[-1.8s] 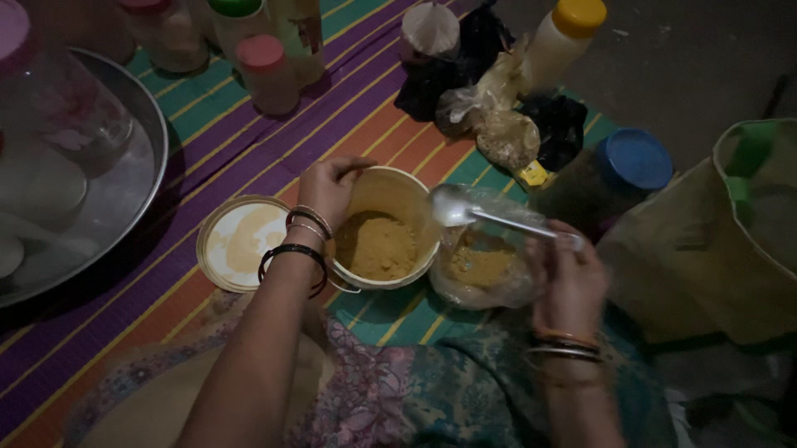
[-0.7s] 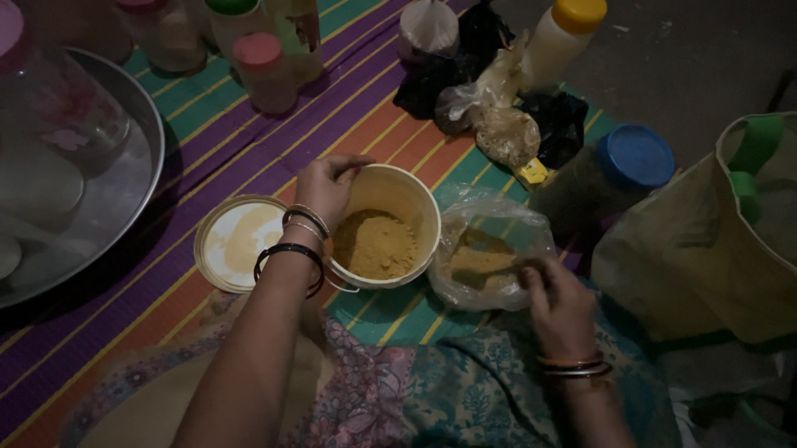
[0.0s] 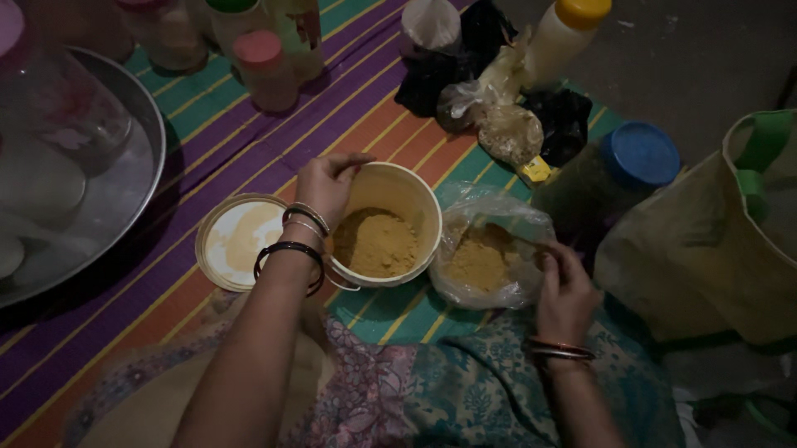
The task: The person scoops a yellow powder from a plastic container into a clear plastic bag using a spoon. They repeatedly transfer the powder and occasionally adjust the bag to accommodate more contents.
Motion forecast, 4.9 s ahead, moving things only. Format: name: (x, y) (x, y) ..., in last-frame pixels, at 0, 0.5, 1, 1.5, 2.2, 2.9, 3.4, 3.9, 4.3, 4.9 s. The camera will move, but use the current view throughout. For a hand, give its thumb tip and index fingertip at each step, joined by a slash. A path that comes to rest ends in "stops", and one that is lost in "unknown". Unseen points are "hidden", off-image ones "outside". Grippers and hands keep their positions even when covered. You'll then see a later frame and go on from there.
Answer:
metal spoon: (523, 241) (506, 266) (540, 264) (505, 222) (469, 221) (496, 243) (515, 241) (506, 272) (525, 265) (537, 242)
right hand: (549, 256)/(546, 242) (544, 259)/(542, 255) (592, 268)/(584, 266) (574, 232)/(563, 222) (531, 222)/(527, 211) (510, 257)/(511, 247) (538, 262)/(534, 246) (538, 268)/(534, 259) (576, 265)/(567, 261) (599, 256)/(591, 247)

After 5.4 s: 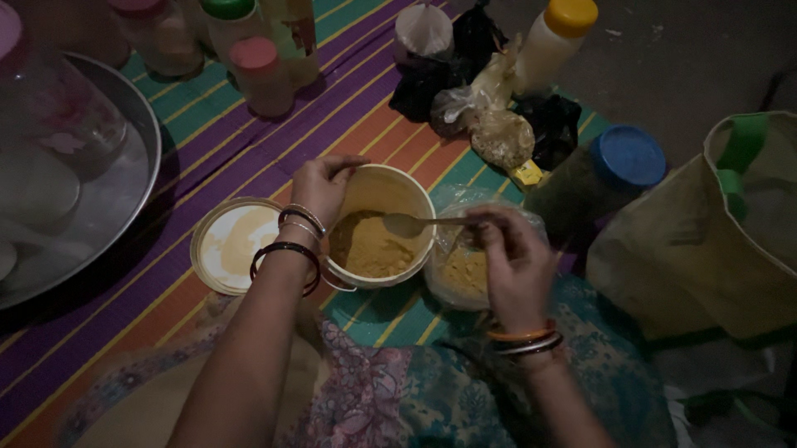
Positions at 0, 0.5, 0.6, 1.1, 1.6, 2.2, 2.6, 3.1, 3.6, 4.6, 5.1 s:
metal spoon: (443, 221) (545, 231) (547, 243) (481, 260) (521, 254) (523, 250) (517, 261) (509, 268) (545, 263) (449, 218) (532, 250)
right hand: (489, 223)/(480, 208) (607, 242)/(599, 234) (601, 245)/(594, 240) (507, 265)/(500, 254) (541, 254)/(533, 241) (555, 251)/(546, 243) (549, 254)/(541, 249) (551, 261)/(544, 257) (603, 269)/(591, 267) (501, 217)/(496, 204) (582, 249)/(572, 243)

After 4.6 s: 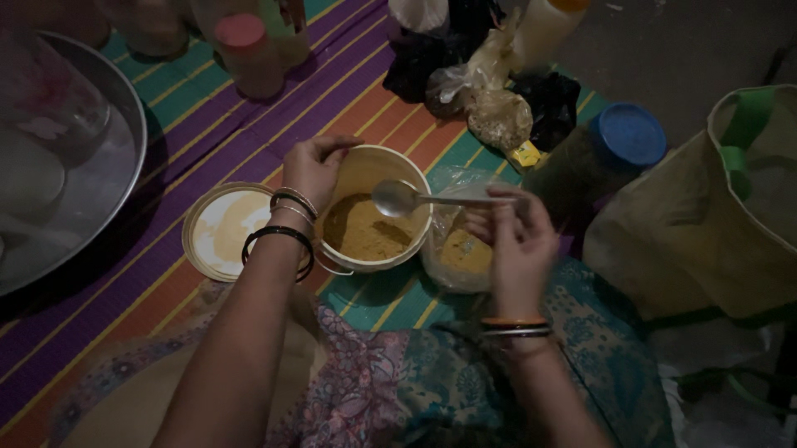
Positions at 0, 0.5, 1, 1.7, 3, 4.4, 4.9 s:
metal spoon: (446, 200) (531, 232) (495, 235) (527, 250) (545, 225) (496, 237) (495, 233)
right hand: (500, 198)/(494, 185) (582, 231)/(572, 225) (518, 246)/(514, 232) (581, 249)/(571, 247) (606, 232)/(597, 223) (511, 260)/(507, 241) (520, 250)/(520, 239)

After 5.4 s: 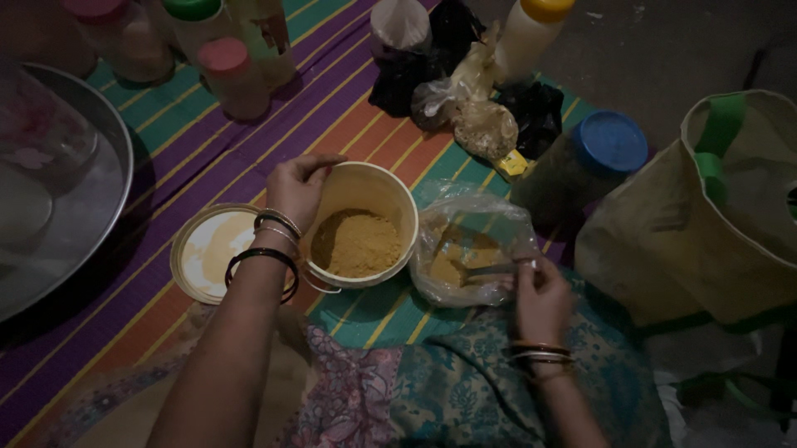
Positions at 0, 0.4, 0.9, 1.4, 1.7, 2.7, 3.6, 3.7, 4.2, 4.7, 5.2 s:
metal spoon: (494, 270) (522, 260) (524, 227) (426, 219) (479, 217) (490, 254) (494, 251) (500, 246) (486, 273) (513, 263) (499, 221)
right hand: (526, 260)/(519, 255) (580, 259)/(570, 260) (582, 239)/(577, 228) (469, 223)/(463, 209) (548, 227)/(538, 218) (519, 267)/(515, 252) (526, 262)/(524, 248) (525, 262)/(526, 247) (520, 267)/(511, 261) (568, 269)/(557, 263) (571, 232)/(557, 223)

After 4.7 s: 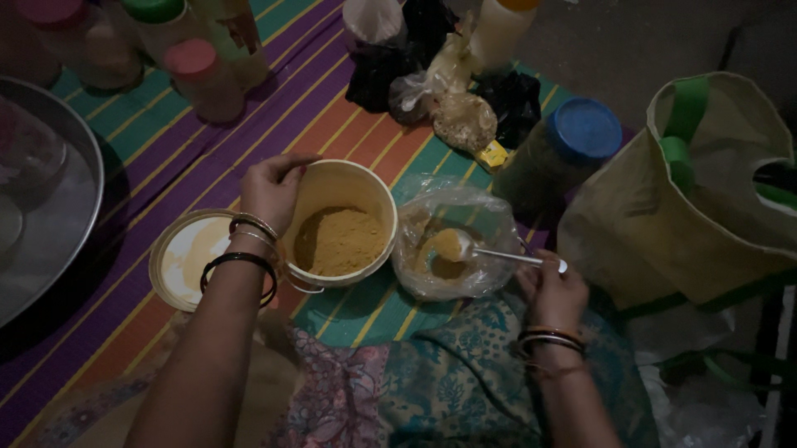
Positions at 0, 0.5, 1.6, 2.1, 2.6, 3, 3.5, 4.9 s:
metal spoon: (498, 254) (480, 213) (489, 227) (439, 259) (468, 259) (476, 244) (460, 263) (403, 216)
right hand: (552, 258)/(541, 252) (550, 221)/(537, 212) (516, 239)/(514, 226) (462, 275)/(450, 263) (494, 254)/(483, 241) (498, 253)/(494, 237) (481, 260)/(482, 248) (452, 221)/(440, 204)

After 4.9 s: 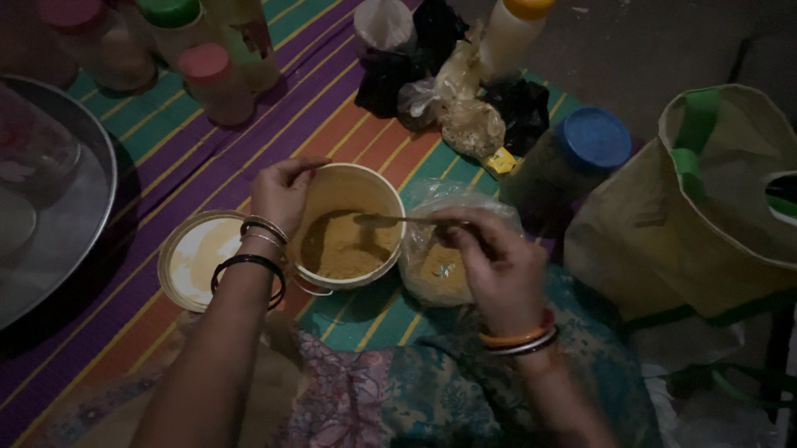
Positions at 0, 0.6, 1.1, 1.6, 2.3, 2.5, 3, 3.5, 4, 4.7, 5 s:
metal spoon: (411, 220) (528, 225) (463, 237) (468, 258) (486, 241) (475, 257) (505, 256) (496, 219) (440, 204) (487, 252) (494, 261)
left hand: (311, 167)/(325, 159) (309, 169)/(324, 161) (313, 167)/(327, 158) (310, 164)/(326, 158) (311, 167)/(324, 157) (310, 167)/(324, 158) (311, 167)/(325, 157) (311, 164)/(325, 156) (309, 164)/(324, 154) (334, 127)/(317, 98) (455, 190)/(452, 186)
right hand: (460, 227)/(449, 209) (594, 229)/(588, 224) (477, 252)/(476, 238) (497, 254)/(493, 240) (513, 252)/(511, 238) (511, 256)/(513, 243) (555, 250)/(548, 247) (563, 220)/(554, 213) (505, 208)/(492, 196) (513, 263)/(513, 247) (504, 269)/(507, 252)

